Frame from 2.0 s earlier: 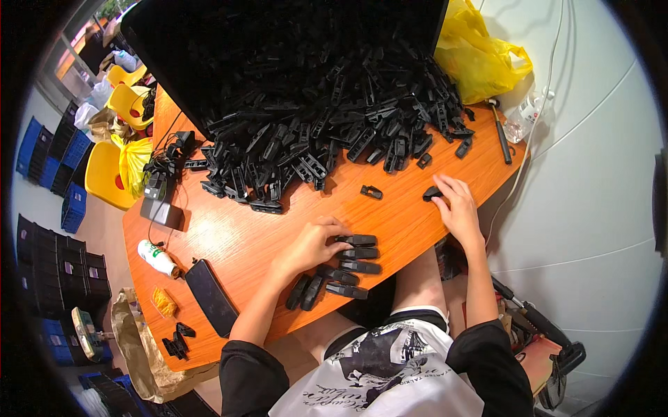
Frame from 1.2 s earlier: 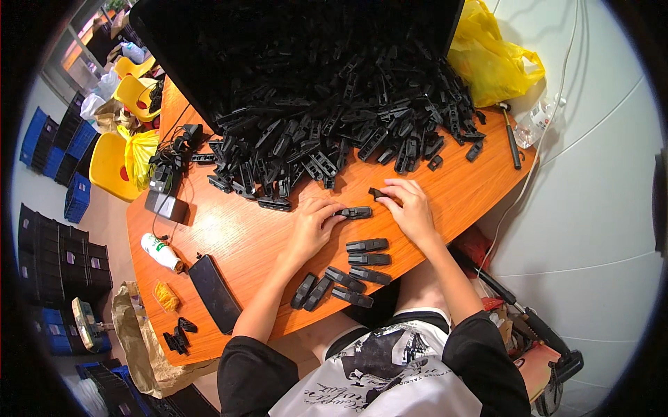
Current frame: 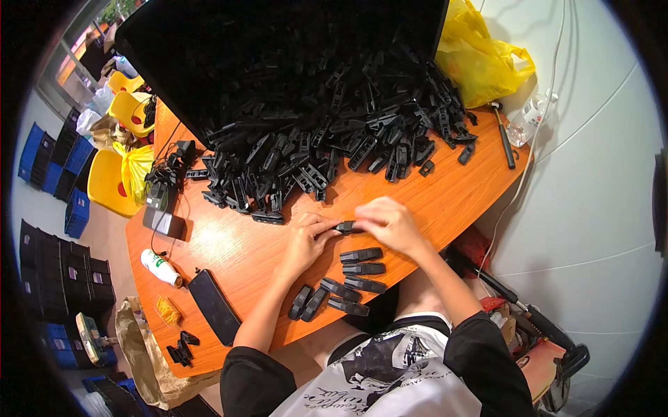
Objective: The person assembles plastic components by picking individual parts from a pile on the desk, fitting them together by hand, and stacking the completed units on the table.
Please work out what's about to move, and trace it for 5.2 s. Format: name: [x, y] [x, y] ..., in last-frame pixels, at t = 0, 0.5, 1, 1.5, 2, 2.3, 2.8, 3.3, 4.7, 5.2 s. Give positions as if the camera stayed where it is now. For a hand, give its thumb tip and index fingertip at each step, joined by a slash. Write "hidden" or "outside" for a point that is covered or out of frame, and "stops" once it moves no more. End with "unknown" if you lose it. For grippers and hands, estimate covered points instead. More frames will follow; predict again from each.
black plastic clip: [349, 227] [355, 249] [365, 272] stops
black plastic clip: hidden [394, 181] [351, 219] [345, 221] [344, 220] [344, 222] [342, 223] [344, 223] [364, 258] [364, 258]
small black plastic cap: hidden hidden [410, 169] [388, 199] [393, 205] [382, 207] [359, 218] hidden hidden hidden
small black plastic cap: hidden hidden hidden hidden hidden hidden hidden [426, 167] [419, 185] [375, 219]
left hand: [337, 235]/[337, 222] [346, 242]/[348, 228] [343, 234]/[338, 224] [333, 232]/[346, 212] [333, 229]/[334, 214] [335, 227]/[334, 213] [335, 229]/[329, 220] [334, 229]/[328, 218] [343, 236]/[346, 219] [343, 236]/[343, 222]
right hand: [360, 222]/[359, 213] [406, 181]/[408, 175] [400, 168]/[417, 160] [391, 196]/[390, 190] [394, 211]/[392, 197] [384, 216]/[382, 202] [363, 227]/[360, 211] [356, 229]/[351, 213] [410, 182]/[417, 171] [375, 227]/[372, 214]

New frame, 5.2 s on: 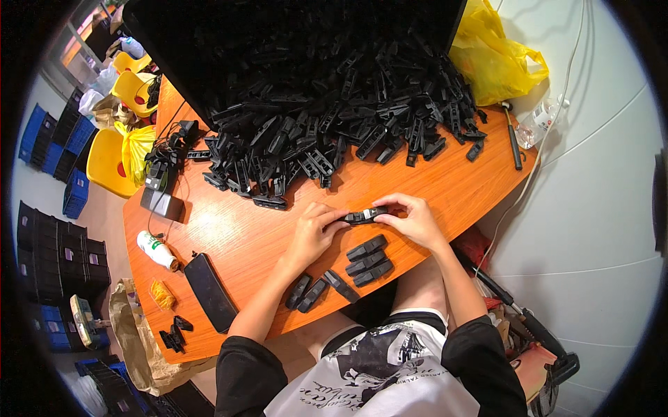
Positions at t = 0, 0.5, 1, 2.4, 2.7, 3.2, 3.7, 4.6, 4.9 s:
black plastic clip: [360, 217] [360, 218] [360, 218] [361, 244] stops
black plastic clip: hidden hidden hidden [360, 197] [360, 197] [356, 195] [352, 207] [358, 214] [361, 236]
small black plastic cap: hidden hidden hidden hidden [407, 165] [385, 189] [372, 198] hidden hidden
left hand: [346, 226]/[347, 211] [344, 226]/[346, 213] [343, 225]/[344, 212] [343, 212]/[343, 190] [348, 219]/[351, 200] [348, 220]/[350, 206] [336, 215]/[341, 201] [338, 226]/[344, 213] [346, 238]/[351, 224]
right hand: [379, 219]/[377, 205] [370, 226]/[368, 213] [379, 221]/[376, 207] [380, 183]/[386, 171] [399, 167]/[409, 155] [388, 194]/[390, 184] [375, 205]/[372, 191] [407, 166]/[408, 156] [428, 169]/[439, 163]

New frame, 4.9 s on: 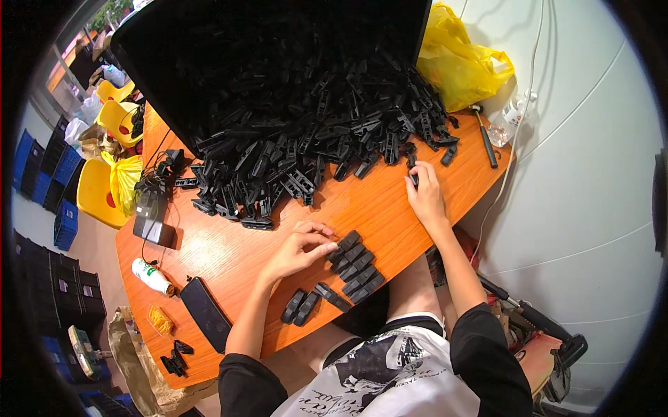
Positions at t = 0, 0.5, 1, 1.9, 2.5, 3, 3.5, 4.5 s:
black plastic clip: [413, 172] [333, 225] [334, 222] [330, 224] [326, 223] [324, 226] [353, 247] [351, 260]
black plastic clip: hidden hidden hidden hidden hidden [390, 162] [389, 161] [340, 220]
small black plastic cap: hidden hidden [398, 169] [345, 208] [340, 220] hidden hidden hidden
left hand: [331, 252]/[335, 238] [325, 236]/[325, 220] [325, 232]/[323, 219] [320, 232]/[318, 216] [323, 234]/[315, 223] [324, 234]/[317, 224] [346, 252]/[344, 246] [330, 233]/[329, 218]
right hand: [404, 178]/[414, 172] [400, 159]/[396, 149] [396, 174]/[400, 163] [345, 218]/[339, 205] [344, 226]/[336, 213] [336, 228]/[329, 218] [396, 167]/[395, 153] [379, 180]/[393, 175]

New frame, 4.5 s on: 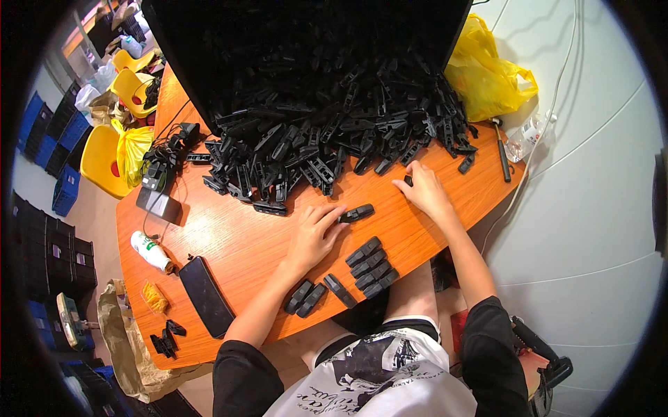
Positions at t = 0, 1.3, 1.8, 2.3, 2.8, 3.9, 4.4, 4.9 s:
black plastic clip: [356, 214] [352, 218] [351, 224] [357, 251] stops
black plastic clip: hidden hidden hidden [322, 174] [319, 176] [337, 209] [350, 218] [347, 220]
small black plastic cap: [408, 180] [369, 219] hidden hidden hidden hidden hidden hidden
small black plastic cap: hidden hidden hidden [433, 157] hidden [352, 214] [367, 213] hidden
left hand: [343, 225]/[344, 210] [337, 227]/[337, 213] [341, 235]/[345, 221] [327, 212]/[329, 193] [325, 213]/[326, 191] [336, 215]/[327, 211] [336, 227]/[338, 211] [336, 230]/[341, 214]
right hand: [396, 178]/[410, 175] [366, 227]/[362, 212] [373, 204]/[371, 197] [435, 159]/[439, 150] [325, 172]/[320, 162] [349, 223]/[347, 209] [369, 222]/[363, 206] [354, 227]/[349, 212]

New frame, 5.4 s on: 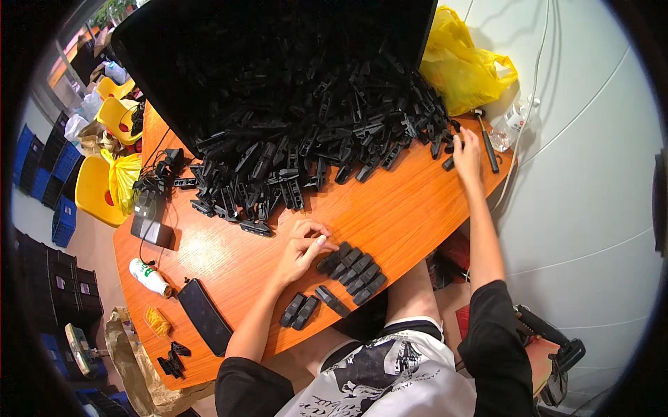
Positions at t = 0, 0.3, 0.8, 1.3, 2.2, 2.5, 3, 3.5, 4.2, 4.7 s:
black plastic clip: [334, 257] [363, 286] stops
black plastic clip: hidden hidden hidden hidden [388, 204] [370, 234] [356, 238] [353, 245] [360, 244] [359, 250]
black plastic clip: [292, 310] [292, 310] [292, 310] [292, 310] [314, 329] stops
left hand: [322, 243]/[333, 244] [319, 240]/[329, 245] [323, 240]/[330, 243] [329, 241]/[334, 240] [368, 269]/[377, 258] [351, 253]/[350, 237] [349, 256]/[352, 236] [344, 252]/[347, 238] [343, 253]/[346, 241] [345, 256]/[349, 244]
right hand: [456, 135]/[461, 127] [453, 127]/[454, 125] [413, 139]/[419, 130] [371, 174]/[378, 169] [386, 212]/[393, 200] [368, 244]/[378, 237] [374, 201]/[381, 194] [374, 243]/[374, 233] [379, 249]/[376, 233] [366, 256]/[361, 242]

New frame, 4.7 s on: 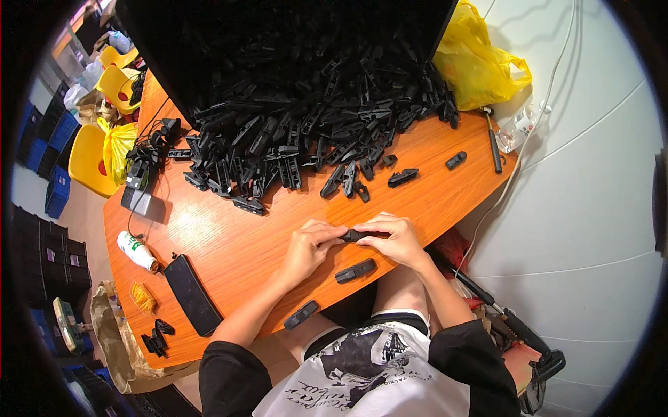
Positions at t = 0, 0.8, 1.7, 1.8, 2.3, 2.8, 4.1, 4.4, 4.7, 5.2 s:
black plastic clip: [354, 236] [356, 262] stops
black plastic clip: [350, 179] [347, 224] [345, 220] [343, 222] [341, 226] [349, 252] stops
black plastic clip: [403, 177] [403, 177] [403, 177] [403, 177] [403, 177] [391, 185] [341, 213] [343, 219] [342, 219] [341, 224]
small black plastic cap: [362, 192] [362, 192] [355, 218] [353, 221] hidden hidden hidden hidden hidden hidden
small black plastic cap: [389, 161] [389, 161] [389, 161] [389, 161] [389, 161] [389, 161] [356, 194] [359, 208] [359, 216] hidden
left hand: [339, 241]/[344, 228] [336, 227]/[336, 214] [333, 229]/[332, 215] [332, 228]/[331, 216] [332, 232]/[334, 219] [339, 240]/[338, 238] [333, 228]/[332, 208] [330, 227]/[330, 213] [328, 227]/[328, 214] [333, 231]/[332, 219]
right hand: [361, 243]/[357, 228] [360, 222]/[359, 212] [361, 223]/[358, 208] [361, 226]/[358, 210] [350, 234]/[348, 218] [399, 190]/[400, 177] [353, 205]/[353, 192] [365, 212]/[360, 200] [364, 223]/[359, 209] [350, 229]/[349, 217]

